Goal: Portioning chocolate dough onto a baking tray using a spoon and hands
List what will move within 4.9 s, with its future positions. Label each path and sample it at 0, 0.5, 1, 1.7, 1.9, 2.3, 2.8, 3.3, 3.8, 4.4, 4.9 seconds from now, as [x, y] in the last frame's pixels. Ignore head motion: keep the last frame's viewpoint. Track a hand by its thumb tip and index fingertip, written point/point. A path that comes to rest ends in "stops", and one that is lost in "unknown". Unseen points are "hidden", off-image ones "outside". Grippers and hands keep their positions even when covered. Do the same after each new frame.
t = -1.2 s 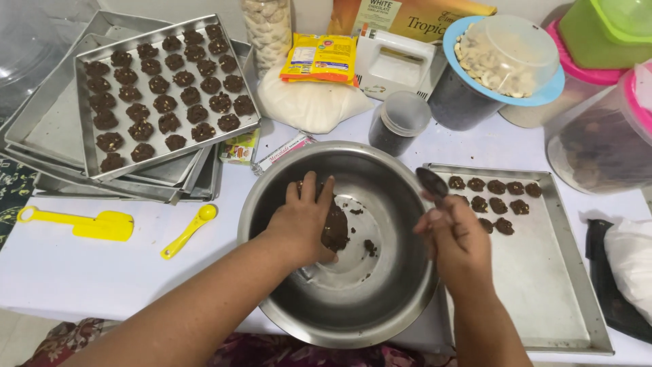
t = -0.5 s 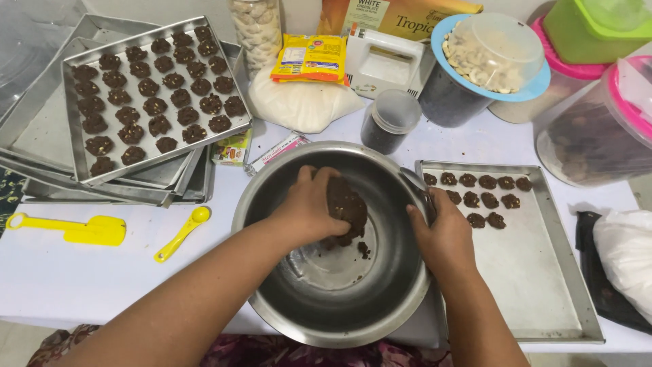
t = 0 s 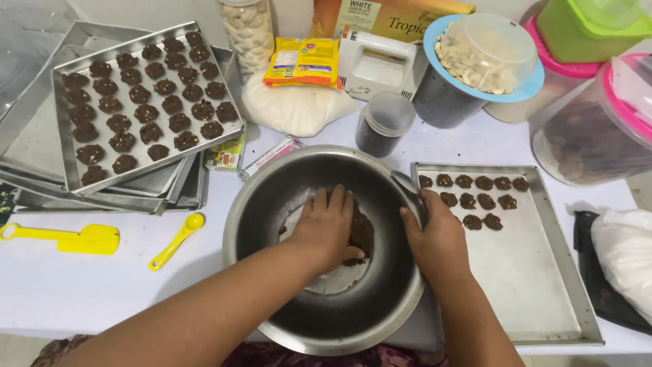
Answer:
large lump of chocolate dough: [357, 232] [349, 228] [345, 225] stops
left hand: [362, 253]/[349, 197] [357, 245]/[340, 193] [366, 251]/[366, 215] [343, 267]/[324, 191] [343, 267]/[322, 194] [343, 263]/[320, 195] stops
right hand: [405, 211]/[419, 195] [404, 209]/[419, 194] [403, 210]/[418, 192] [417, 202]/[419, 174] [384, 229]/[361, 196] [376, 239]/[353, 205] [382, 220]/[358, 196] [391, 243]/[369, 222] [395, 249]/[372, 226] [393, 255]/[368, 232] [384, 242]/[368, 225]

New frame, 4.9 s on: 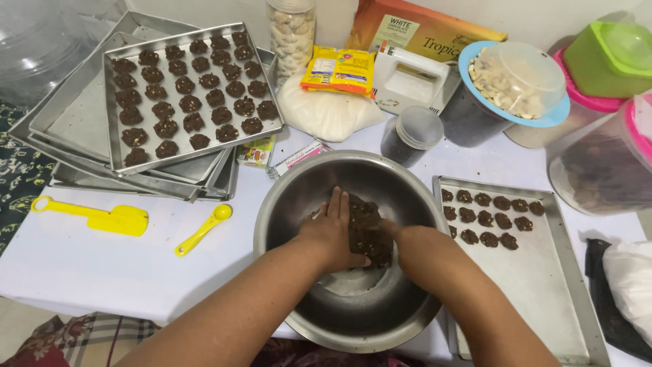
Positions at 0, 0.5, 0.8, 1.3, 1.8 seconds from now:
metal spoon: hidden hidden [393, 229] [409, 252] [383, 265]
small piece of chocolate dough: hidden hidden hidden [387, 198] [373, 206]
left hand: [366, 263]/[343, 199] [366, 263]/[343, 197] [368, 263]/[344, 197] [391, 228]/[396, 214] [380, 232]/[386, 217]
right hand: [407, 248]/[389, 230] [398, 239]/[383, 217] [413, 240]/[397, 229] [399, 239]/[387, 209] [393, 215]/[403, 174]

